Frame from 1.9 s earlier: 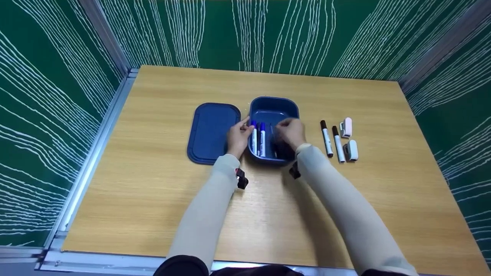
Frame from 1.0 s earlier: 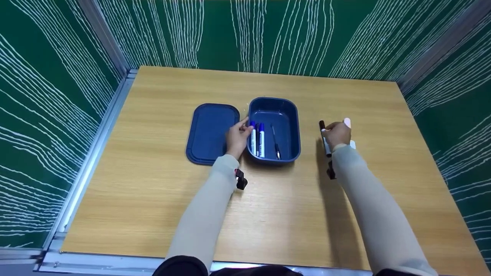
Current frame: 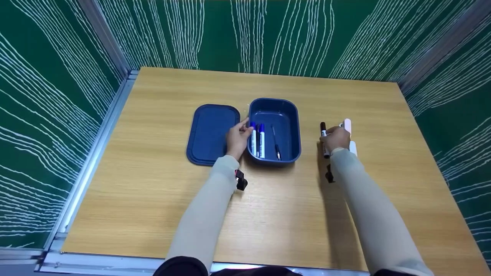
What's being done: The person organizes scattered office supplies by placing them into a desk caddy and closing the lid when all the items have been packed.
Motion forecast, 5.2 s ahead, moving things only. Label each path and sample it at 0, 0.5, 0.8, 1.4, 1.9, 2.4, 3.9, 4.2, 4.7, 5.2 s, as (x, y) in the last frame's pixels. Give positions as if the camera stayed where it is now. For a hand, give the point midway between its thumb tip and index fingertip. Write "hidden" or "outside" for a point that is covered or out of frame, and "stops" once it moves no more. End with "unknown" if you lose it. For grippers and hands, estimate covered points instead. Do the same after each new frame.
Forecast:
thick white marker with black cap: (325, 140) (322, 136) (320, 135) (310, 128) (297, 126) (283, 128) (268, 140) stops
right hand: (333, 134) (330, 131) (328, 129) (319, 122) (307, 121) (293, 123) (277, 135) (277, 134) (311, 111) (345, 125)

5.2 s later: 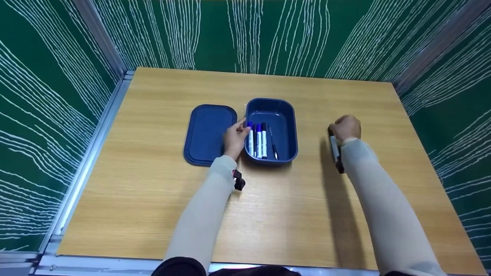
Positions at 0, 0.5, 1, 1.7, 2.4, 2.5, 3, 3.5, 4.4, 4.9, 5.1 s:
slim white marker with black cap: (334, 146) (334, 146) (330, 142) (329, 142) (321, 136) (320, 136) (310, 131) (300, 130) (287, 134) (277, 138) (276, 140)
right hand: (342, 124) (339, 137) (341, 137) (337, 137) (330, 128) (329, 127) (319, 122) (310, 121) (296, 121) (288, 131) (290, 132)

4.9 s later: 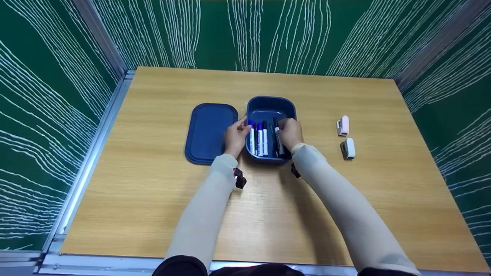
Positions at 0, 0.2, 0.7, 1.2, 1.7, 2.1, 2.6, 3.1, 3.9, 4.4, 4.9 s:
pale blue mini stapler: (348, 149) (348, 149) (348, 149) (348, 149) (348, 149) (348, 149) (348, 149) (349, 149) (349, 150) (346, 147) (339, 141)
right hand: (289, 130) (291, 131) (286, 134) (284, 131) (297, 117) (342, 115) (366, 128) (359, 139) (355, 139) (353, 136) (346, 130)

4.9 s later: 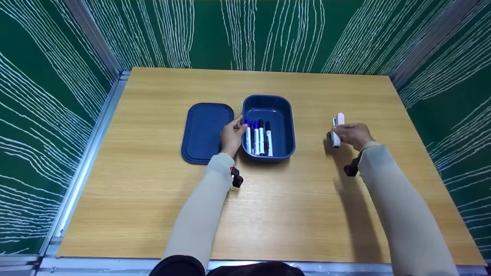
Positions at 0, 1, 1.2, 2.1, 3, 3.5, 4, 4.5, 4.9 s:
pale blue mini stapler: (335, 138) (310, 133) (305, 133) (285, 136) (278, 140) stops
right hand: (342, 127) (320, 119) (316, 119) (296, 124) (287, 132) (287, 132) (295, 121) (342, 102) (348, 117)

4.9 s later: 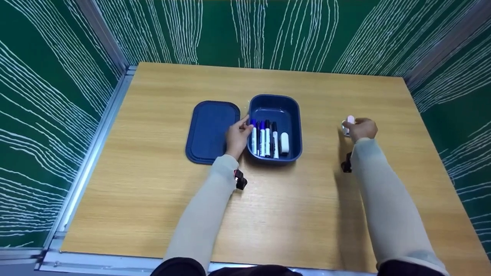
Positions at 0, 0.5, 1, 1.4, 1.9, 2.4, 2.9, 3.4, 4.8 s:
pink mini stapler: (349, 126) (349, 124) (347, 125) (344, 125) (339, 122) (333, 115) (325, 110) (310, 110) (287, 116)
right hand: (358, 120) (357, 124) (356, 125) (353, 124) (347, 120) (342, 113) (334, 108) (320, 108) (298, 112)

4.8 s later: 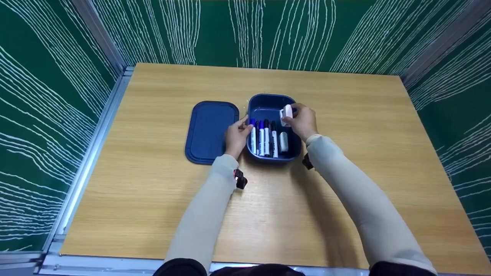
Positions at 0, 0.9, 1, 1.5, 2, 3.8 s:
pink mini stapler: (286, 115) (281, 121) stops
right hand: (297, 111) (290, 120) (289, 120) (287, 120) (305, 115) unknown

